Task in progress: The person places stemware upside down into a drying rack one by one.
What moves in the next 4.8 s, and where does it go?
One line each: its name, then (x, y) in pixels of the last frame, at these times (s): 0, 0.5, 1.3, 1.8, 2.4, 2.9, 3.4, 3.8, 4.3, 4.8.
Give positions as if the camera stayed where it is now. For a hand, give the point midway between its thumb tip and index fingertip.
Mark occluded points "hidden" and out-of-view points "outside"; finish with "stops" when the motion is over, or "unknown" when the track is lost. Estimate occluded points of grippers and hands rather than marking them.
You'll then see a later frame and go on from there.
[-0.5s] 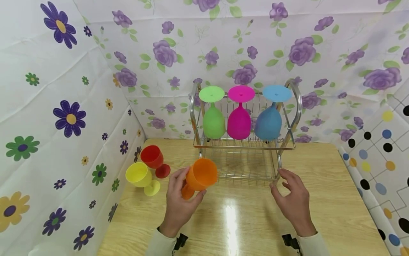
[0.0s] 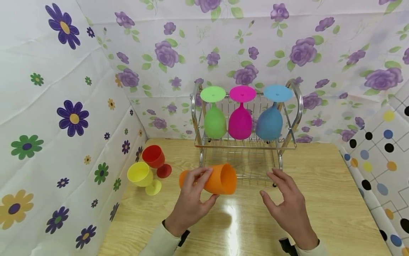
orange plastic goblet: (214, 179) (225, 183) (234, 188) (234, 185) (230, 186) (230, 186) (235, 182) (239, 181) (242, 177) (244, 174)
left hand: (213, 182) (227, 185) (235, 191) (223, 189) (222, 186) (225, 184) (230, 181) (236, 179) (239, 176) (241, 171)
right hand: (260, 181) (251, 187) (245, 193) (250, 190) (248, 189) (249, 188) (263, 179) (273, 169) (275, 165) (275, 163)

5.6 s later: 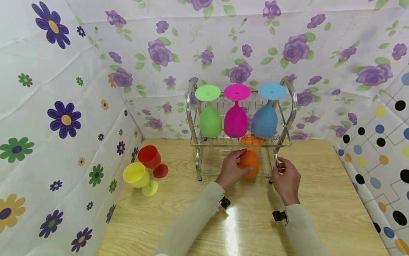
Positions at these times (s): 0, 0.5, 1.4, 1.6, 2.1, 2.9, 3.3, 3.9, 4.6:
left hand: (246, 157) (252, 158) (245, 158) (237, 159) (198, 162) (138, 179) (130, 178) (137, 176) (138, 176)

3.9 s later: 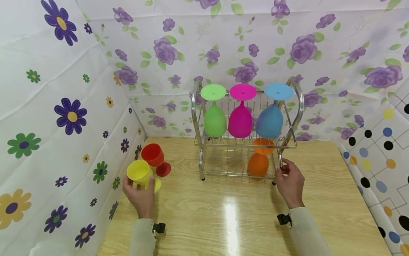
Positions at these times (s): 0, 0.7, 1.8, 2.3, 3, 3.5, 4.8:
yellow plastic goblet: (142, 176) (144, 177) (186, 177) (205, 181) (226, 194) (230, 188) (226, 183)
left hand: (140, 174) (141, 174) (184, 175) (206, 180) (231, 194) (229, 191) (222, 181)
right hand: (276, 162) (277, 163) (272, 172) (258, 181) (236, 198) (241, 193) (248, 185)

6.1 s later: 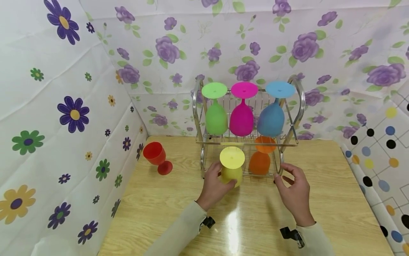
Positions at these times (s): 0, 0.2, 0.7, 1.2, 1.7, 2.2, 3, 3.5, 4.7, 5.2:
yellow plastic goblet: (232, 170) (234, 169) (238, 164) (240, 157) stops
left hand: (231, 169) (233, 169) (235, 163) (237, 155) (237, 156) (237, 156) (219, 158) (192, 160) (152, 156) (154, 152)

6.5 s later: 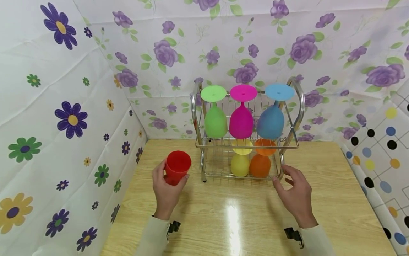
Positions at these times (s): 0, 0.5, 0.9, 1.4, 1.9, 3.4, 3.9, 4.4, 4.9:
red plastic goblet: (177, 169) (203, 177) (219, 188) (230, 196) (234, 189) (217, 178) (214, 174) (216, 169) (217, 162)
left hand: (176, 165) (202, 174) (224, 187) (236, 196) (230, 195) (214, 177) (214, 173) (214, 168) (215, 161)
right hand: (273, 170) (257, 181) (243, 193) (239, 198) (248, 189) (260, 180) (271, 170) (276, 166) (277, 164)

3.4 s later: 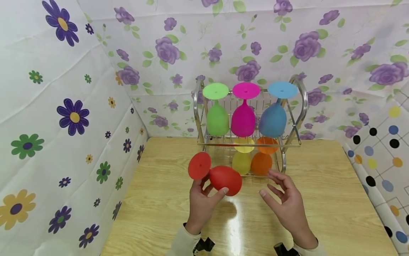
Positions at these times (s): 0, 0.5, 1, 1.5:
red plastic goblet: (219, 176) (216, 172) (217, 168) (218, 160)
left hand: (216, 175) (215, 171) (215, 166) (216, 159)
right hand: (262, 179) (273, 168) (278, 164) (279, 163)

